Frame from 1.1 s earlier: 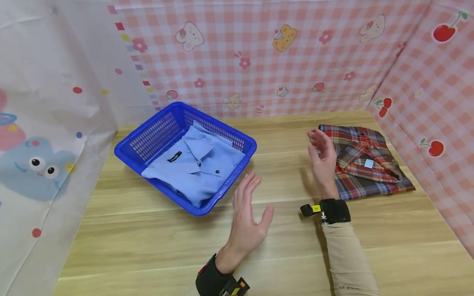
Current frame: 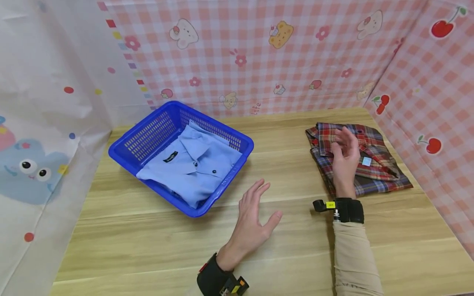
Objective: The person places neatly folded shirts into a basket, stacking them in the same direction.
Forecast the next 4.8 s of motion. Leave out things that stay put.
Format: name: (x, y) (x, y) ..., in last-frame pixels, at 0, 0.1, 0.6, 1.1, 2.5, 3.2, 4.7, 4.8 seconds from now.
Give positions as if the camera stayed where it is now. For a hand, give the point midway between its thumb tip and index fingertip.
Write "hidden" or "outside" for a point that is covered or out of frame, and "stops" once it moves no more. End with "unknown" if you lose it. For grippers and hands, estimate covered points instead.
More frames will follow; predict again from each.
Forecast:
folded red plaid shirt: (359, 159) (359, 159) (359, 159) (359, 159) (359, 159) (357, 158) (329, 158) (329, 158)
left hand: (272, 195) (272, 195) (271, 195) (273, 196) (276, 196) (277, 191) (279, 182) (279, 182)
right hand: (333, 136) (335, 136) (344, 138) (355, 141) (358, 153) (354, 154) (328, 152) (327, 152)

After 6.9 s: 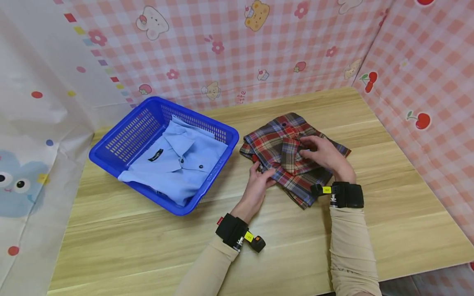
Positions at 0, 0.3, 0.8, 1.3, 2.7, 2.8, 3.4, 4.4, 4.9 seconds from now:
folded red plaid shirt: (293, 155) (294, 155) (292, 155) (292, 159) (289, 154) (289, 153) (289, 148) (273, 145) (260, 144)
left hand: (264, 165) (264, 165) (261, 168) (269, 162) (266, 153) (265, 152) (267, 149) (251, 147) (237, 146)
right hand: (297, 146) (302, 138) (323, 136) (317, 140) (311, 131) (312, 130) (315, 124) (299, 121) (289, 121)

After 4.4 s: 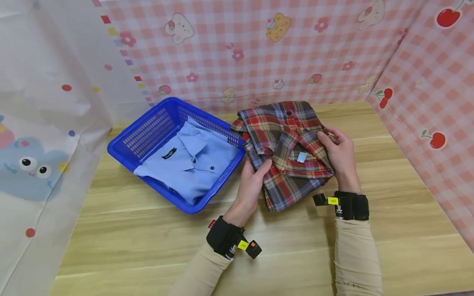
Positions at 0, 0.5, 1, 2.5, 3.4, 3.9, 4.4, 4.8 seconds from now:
folded red plaid shirt: (285, 152) (272, 150) (266, 149) (241, 146) (223, 145) (212, 146) (201, 147) (193, 147)
left hand: (264, 152) (250, 150) (245, 149) (221, 147) (202, 149) (192, 151) (181, 151) (175, 151)
right hand: (313, 131) (303, 129) (297, 129) (274, 122) (256, 118) (246, 118) (235, 119) (225, 119)

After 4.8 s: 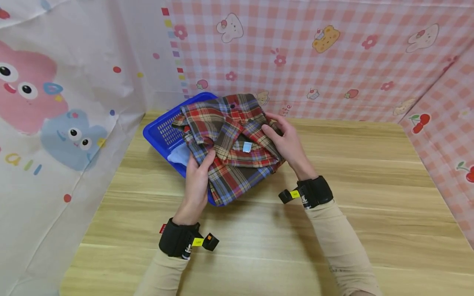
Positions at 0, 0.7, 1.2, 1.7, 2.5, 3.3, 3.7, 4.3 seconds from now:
folded red plaid shirt: (229, 143) (220, 142) (214, 135) (214, 143) (212, 151) stops
left hand: (210, 145) (202, 142) (201, 141) (203, 145) (191, 149) (179, 151) (180, 151) (186, 152)
right hand: (261, 121) (250, 119) (243, 118) (238, 129) (239, 134) (239, 136) stops

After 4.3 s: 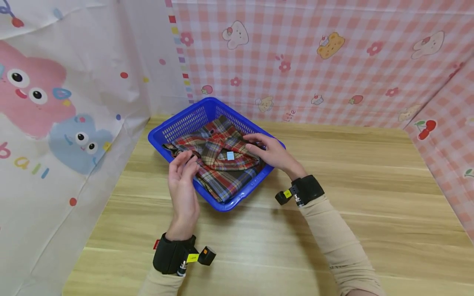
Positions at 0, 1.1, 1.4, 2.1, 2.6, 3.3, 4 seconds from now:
left hand: (191, 157) (209, 164) (216, 167) (223, 174) (229, 177) (234, 181) (242, 186)
right hand: (244, 143) (251, 141) (257, 151) (265, 165) (269, 169) (271, 171) (276, 176)

